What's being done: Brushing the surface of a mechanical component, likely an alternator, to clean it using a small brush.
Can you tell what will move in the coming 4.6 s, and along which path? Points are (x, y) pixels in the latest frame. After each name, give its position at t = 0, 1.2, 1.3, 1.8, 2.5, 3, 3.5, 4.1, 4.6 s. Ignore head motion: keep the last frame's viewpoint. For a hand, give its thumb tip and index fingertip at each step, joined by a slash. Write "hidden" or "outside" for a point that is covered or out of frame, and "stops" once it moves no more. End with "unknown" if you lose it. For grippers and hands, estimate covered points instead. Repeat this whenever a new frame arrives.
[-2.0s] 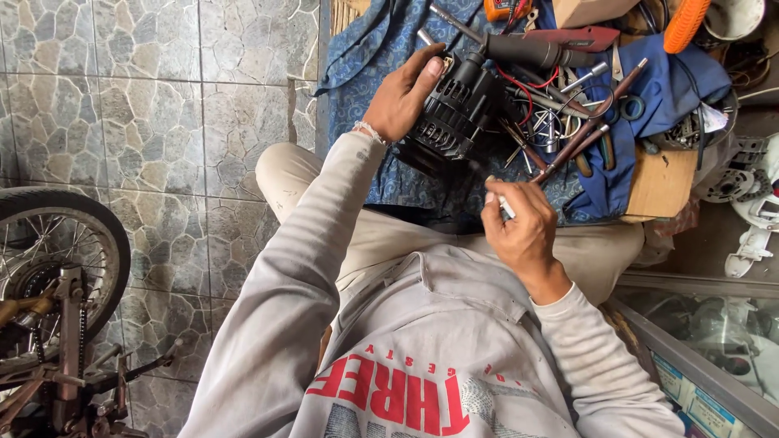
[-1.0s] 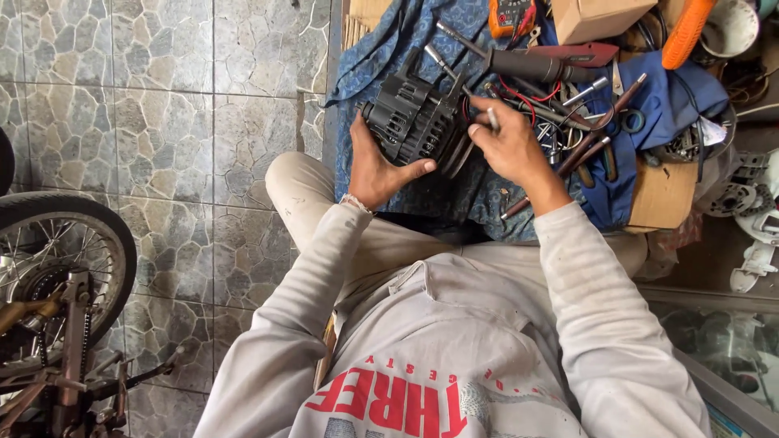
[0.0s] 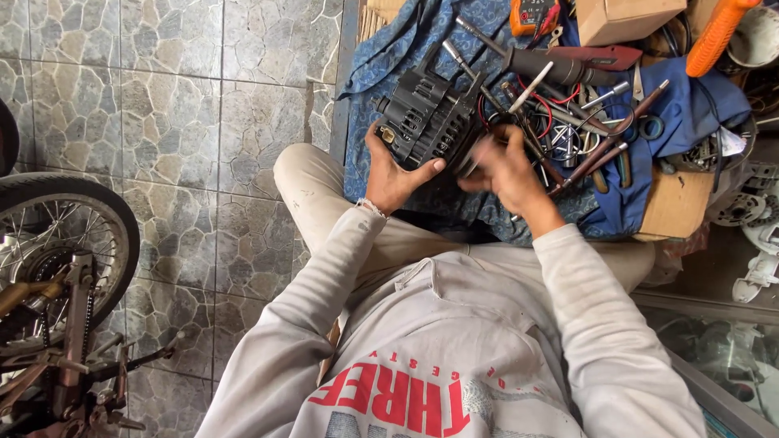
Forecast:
small white-handled brush: (522, 97) (522, 97) (522, 97) (522, 97) (522, 97) (510, 115) (486, 124) (506, 128) (510, 99)
left hand: (442, 164)/(382, 119) (443, 167)/(381, 120) (442, 171)/(381, 123) (441, 174)/(379, 124) (440, 172)/(381, 125) (440, 172)/(379, 124) (440, 175)/(381, 125) (433, 179)/(377, 125) (435, 181)/(379, 127)
right hand: (481, 142)/(495, 130) (496, 122)/(458, 157) (462, 160)/(474, 142) (500, 140)/(468, 153) (513, 133)/(471, 167) (508, 127)/(508, 112) (487, 140)/(485, 120) (510, 141)/(505, 126) (518, 110)/(515, 92)

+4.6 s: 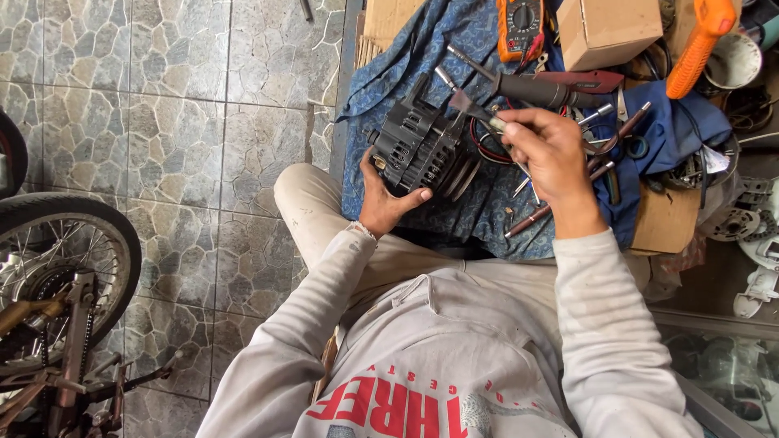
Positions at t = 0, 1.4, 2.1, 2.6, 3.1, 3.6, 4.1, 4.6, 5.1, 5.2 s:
black alternator: (421, 150) (429, 146) (431, 148) (433, 158) (434, 181) (429, 184) (433, 176) stops
small white-handled brush: (494, 122) (477, 92) (470, 158) (527, 129) (502, 161) (508, 187) (471, 175) (482, 205) (508, 188) (503, 184)
left hand: (431, 197)/(377, 147) (403, 160)/(395, 172) (380, 134)/(407, 124) (418, 203)/(387, 133) (388, 188)/(385, 163) (401, 209)/(379, 166) (410, 209)/(386, 137) (391, 143)/(397, 138) (402, 131)/(406, 128) (402, 132)/(406, 128)
right hand: (508, 129)/(505, 113) (472, 109)/(472, 108) (453, 171)/(446, 169) (508, 150)/(499, 146) (491, 181)/(482, 178) (510, 199)/(513, 186) (482, 192)/(473, 184) (493, 215)/(498, 203) (523, 189)/(517, 181) (518, 186)/(513, 180)

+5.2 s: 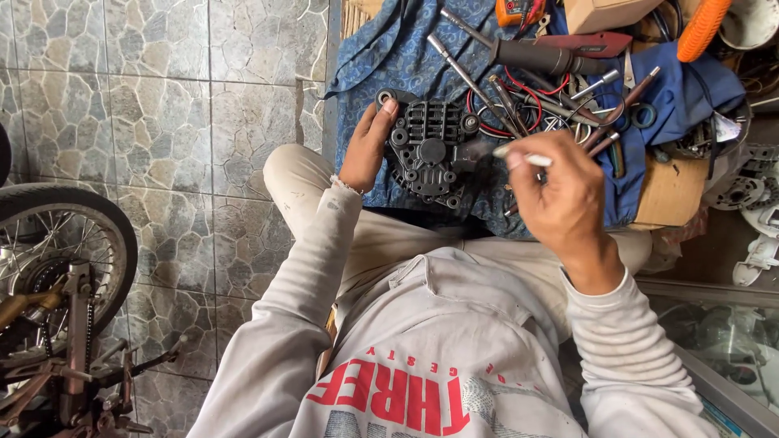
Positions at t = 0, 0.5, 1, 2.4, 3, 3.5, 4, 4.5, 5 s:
small white-handled brush: (504, 153) (472, 169) (505, 165) (485, 176) (468, 169) (459, 156) (499, 158) (528, 162) (519, 151)
left hand: (395, 102)/(400, 99) (390, 103)/(399, 100) (391, 102)/(401, 107) (376, 144)/(369, 140) (378, 144)/(375, 138) (378, 144)/(374, 140) (380, 155)/(374, 151) (385, 190)/(374, 174) (382, 136)/(387, 121)
right hand: (520, 155)/(514, 148) (472, 164)/(470, 163) (519, 162)/(512, 162) (490, 176)/(488, 176) (461, 164)/(468, 170) (449, 152)/(458, 160) (484, 144)/(492, 158) (529, 150)/(529, 159) (533, 151)/(525, 150)

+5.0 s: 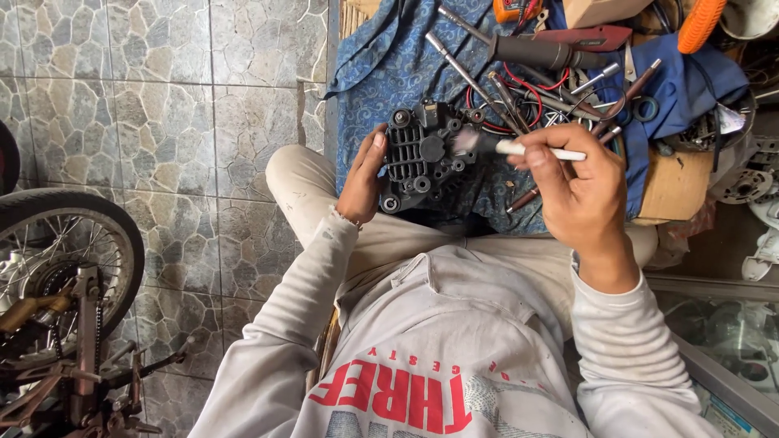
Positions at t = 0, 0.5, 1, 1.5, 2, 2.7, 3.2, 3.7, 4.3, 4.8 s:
black alternator: (430, 152) (430, 155) (428, 157) (428, 153) (429, 153) (436, 145) (437, 146) (438, 145) (434, 150) (425, 120)
small white-handled brush: (514, 147) (474, 183) (486, 174) (499, 213) (460, 178) (488, 186) (479, 221) (487, 221) (541, 169) (535, 160)
left hand: (380, 136)/(386, 122) (391, 142)/(391, 127) (410, 180)/(394, 174) (408, 226)/(413, 210) (403, 108)/(411, 107) (397, 160)/(388, 154) (393, 163)/(388, 155) (395, 159)/(386, 145) (453, 92)/(437, 107) (445, 38)/(443, 59)
right hand: (528, 146)/(520, 147) (477, 193)/(473, 187) (493, 186)/(488, 179) (501, 196)/(505, 211) (473, 187)/(471, 177) (496, 193)/(494, 185) (492, 226)/(484, 223) (501, 228)/(496, 220) (585, 160)/(566, 161) (554, 169)/(555, 154)

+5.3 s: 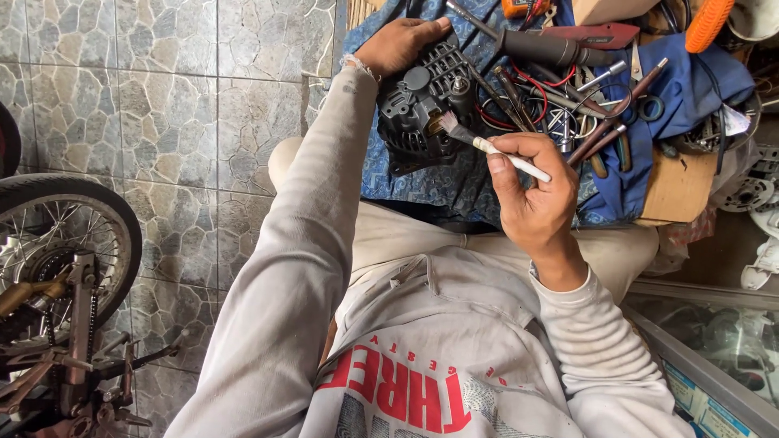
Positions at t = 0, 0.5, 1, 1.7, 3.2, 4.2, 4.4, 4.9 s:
black alternator: (426, 106) (423, 121) (450, 136) (453, 137) (452, 137) (441, 133) stops
small white-handled brush: (489, 147) (528, 145) (543, 167) (520, 192) (509, 200) (497, 204) (502, 196) (512, 184)
left hand: (443, 25)/(444, 39) (411, 38)/(419, 58) (441, 64)/(436, 89) (438, 66)/(437, 84) (440, 66)/(438, 86) (383, 112)/(390, 122) stops
right hand: (492, 157)/(501, 147) (533, 159)/(537, 144) (554, 170)/(558, 163) (528, 195)/(530, 186) (517, 205)/(517, 197) (498, 202)/(492, 199) (502, 196)/(496, 189) (515, 185)/(507, 175)

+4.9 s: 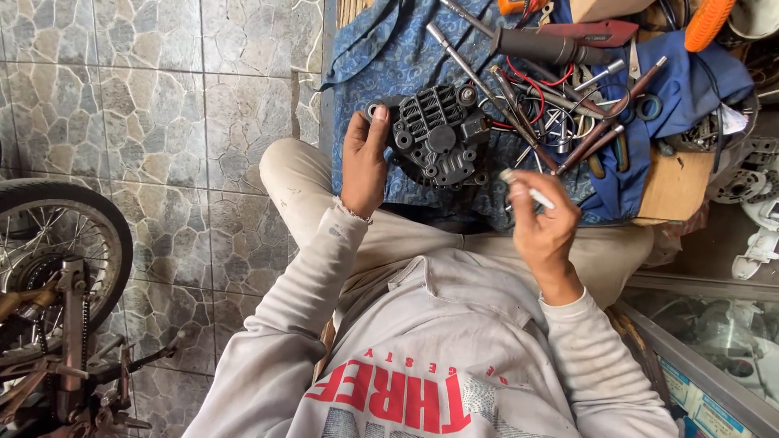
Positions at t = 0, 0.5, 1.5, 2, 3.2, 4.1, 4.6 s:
small white-handled brush: (511, 180) (477, 213) (532, 177) (544, 166) (532, 170) (518, 180) (529, 172)
left hand: (382, 113)/(389, 123) (383, 104)/(390, 112) (511, 96)/(509, 92) (518, 194)/(523, 164) (402, 195)/(384, 173) (439, 216)/(391, 132) (426, 198)/(403, 97)
right hand: (514, 181)/(506, 172) (477, 214)/(472, 206) (533, 176)/(531, 165) (550, 163)/(541, 156) (540, 169)/(534, 162) (526, 176)/(519, 172) (537, 176)/(531, 169)

